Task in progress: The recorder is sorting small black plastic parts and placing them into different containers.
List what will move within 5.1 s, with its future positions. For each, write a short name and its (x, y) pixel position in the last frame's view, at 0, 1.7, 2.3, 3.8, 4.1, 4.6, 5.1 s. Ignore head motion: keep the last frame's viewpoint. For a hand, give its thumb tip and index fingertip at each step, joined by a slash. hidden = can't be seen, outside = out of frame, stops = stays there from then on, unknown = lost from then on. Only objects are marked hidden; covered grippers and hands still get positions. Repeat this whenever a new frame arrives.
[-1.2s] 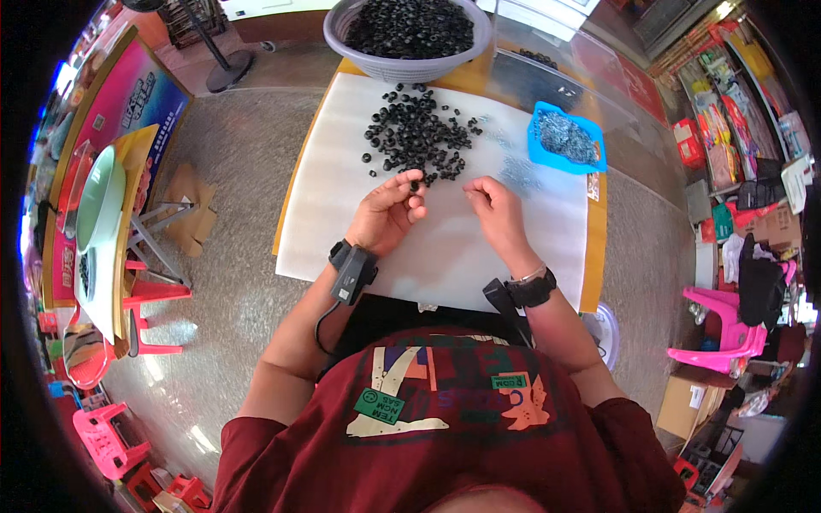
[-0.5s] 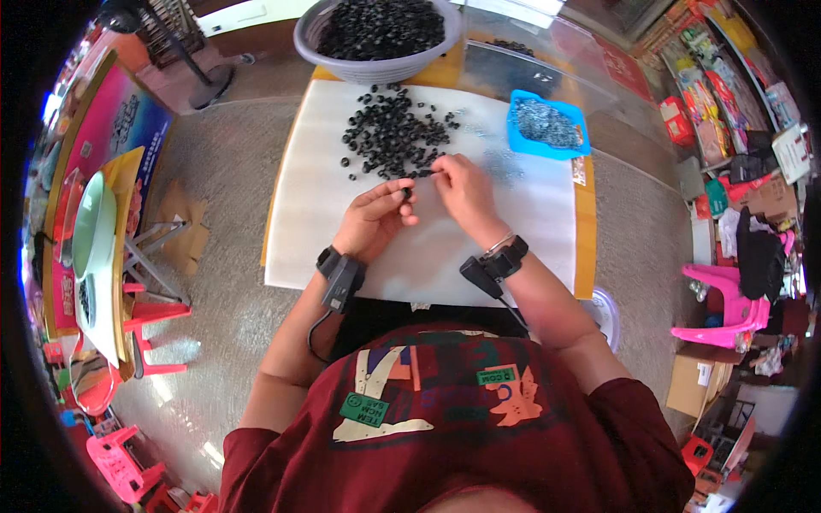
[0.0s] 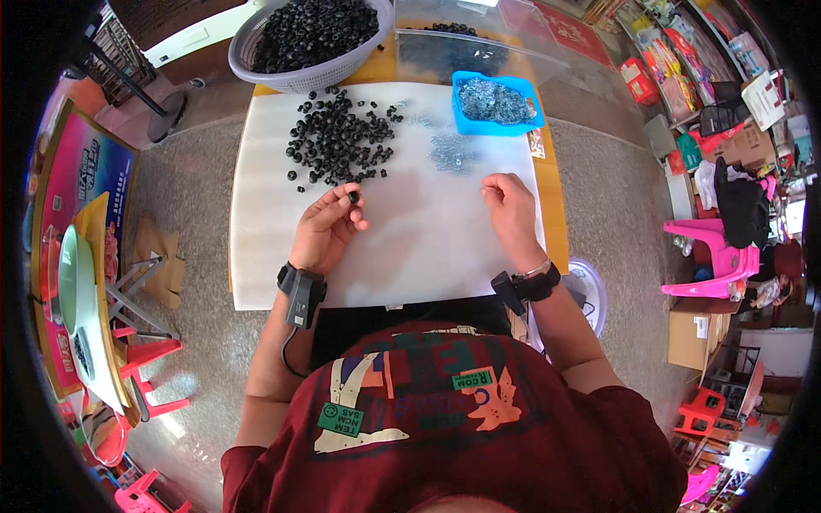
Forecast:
small black plastic cap: (354, 196) hidden (356, 197) (380, 206) (380, 206) (365, 200) (350, 195)
right hand: (482, 189)/(486, 184) (460, 198)/(463, 188) (461, 196)/(462, 189) (387, 206)/(386, 197) (387, 209)/(386, 200) (411, 201)/(410, 189) (425, 189)/(425, 182)

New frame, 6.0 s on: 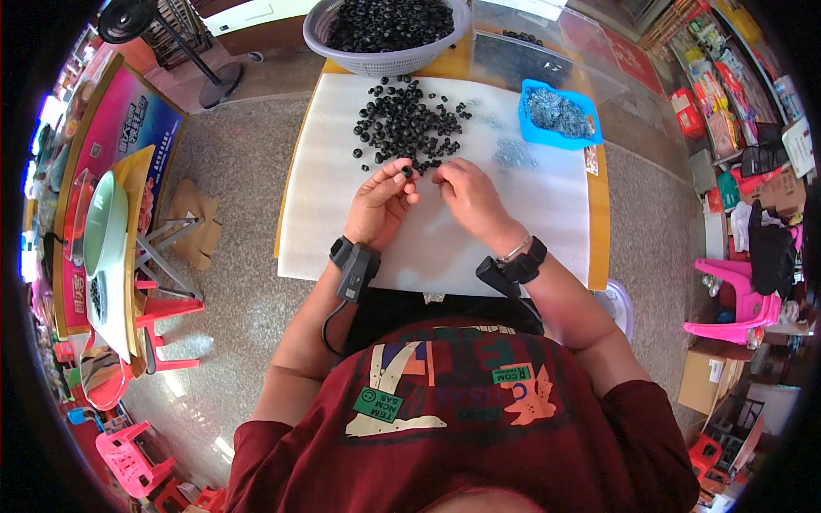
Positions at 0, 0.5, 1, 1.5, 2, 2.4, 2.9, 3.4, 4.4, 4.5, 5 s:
small black plastic cap: (408, 172) (411, 174) (425, 188) (421, 180) (423, 182) (425, 185) (430, 184) (433, 186) (440, 189) hidden hidden
small black plastic insert: hidden hidden hidden hidden (450, 163) (431, 181) hidden hidden hidden hidden hidden
left hand: (397, 176)/(407, 162) (400, 177)/(410, 164) (417, 189)/(427, 181) (411, 182)/(422, 174) (413, 182)/(425, 174) (417, 185)/(427, 176) (422, 186)/(433, 178) (425, 188)/(440, 192) (425, 190)/(436, 175) (420, 185)/(434, 174) (419, 185)/(435, 178)
right hand: (444, 185)/(440, 182) (445, 180)/(442, 176) (431, 188)/(437, 185) (479, 154)/(484, 154) (455, 165)/(453, 160) (438, 183)/(435, 177) (439, 189)/(435, 178) (436, 197)/(442, 191) (444, 195)/(445, 185) (478, 129)/(482, 120) (460, 135)/(459, 129)

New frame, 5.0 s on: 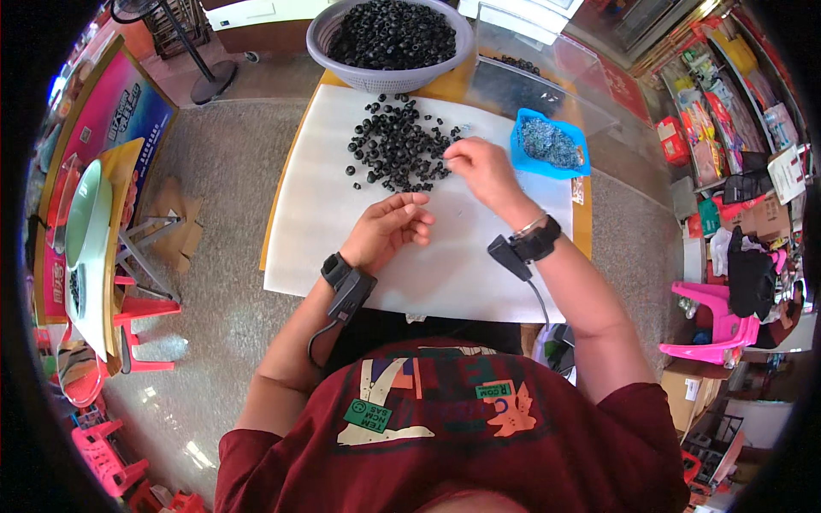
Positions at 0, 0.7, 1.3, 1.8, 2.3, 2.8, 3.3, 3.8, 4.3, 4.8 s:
small black plastic cap: hidden hidden (450, 184) (417, 203) (419, 203) (416, 202) (416, 205) (423, 208) (419, 204) (417, 204)
right hand: (453, 159)/(452, 153) (445, 170)/(442, 170) (454, 189)/(453, 180) (424, 211)/(424, 202) (427, 208)/(431, 202) (455, 208)/(453, 206) (465, 214)/(463, 209) (434, 213)/(427, 201) (451, 208)/(446, 196) (447, 215)/(443, 205)

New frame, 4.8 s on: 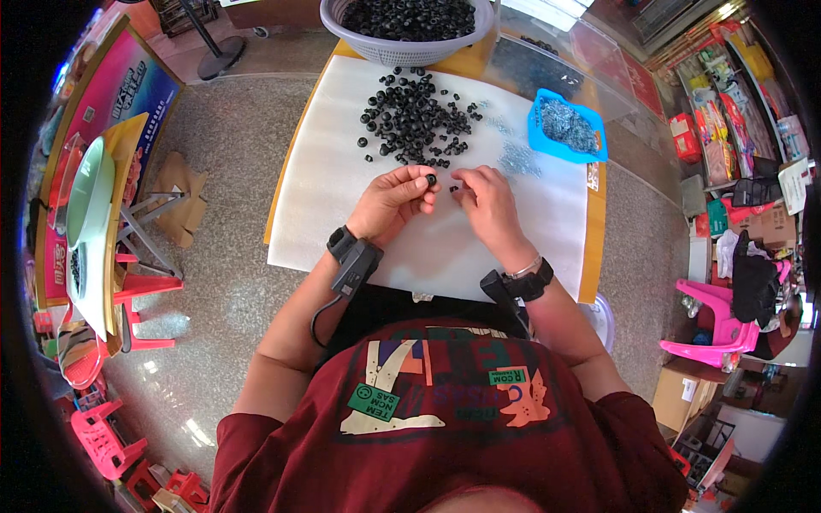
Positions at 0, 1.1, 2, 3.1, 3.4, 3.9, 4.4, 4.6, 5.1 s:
right hand: (461, 193)/(457, 182) (450, 189)/(442, 176) (449, 196)/(442, 179) (436, 204)/(435, 189) (437, 203)/(433, 186) (551, 53)/(549, 53) (467, 102)/(464, 97) (421, 102)/(413, 95) (427, 119)/(423, 112)

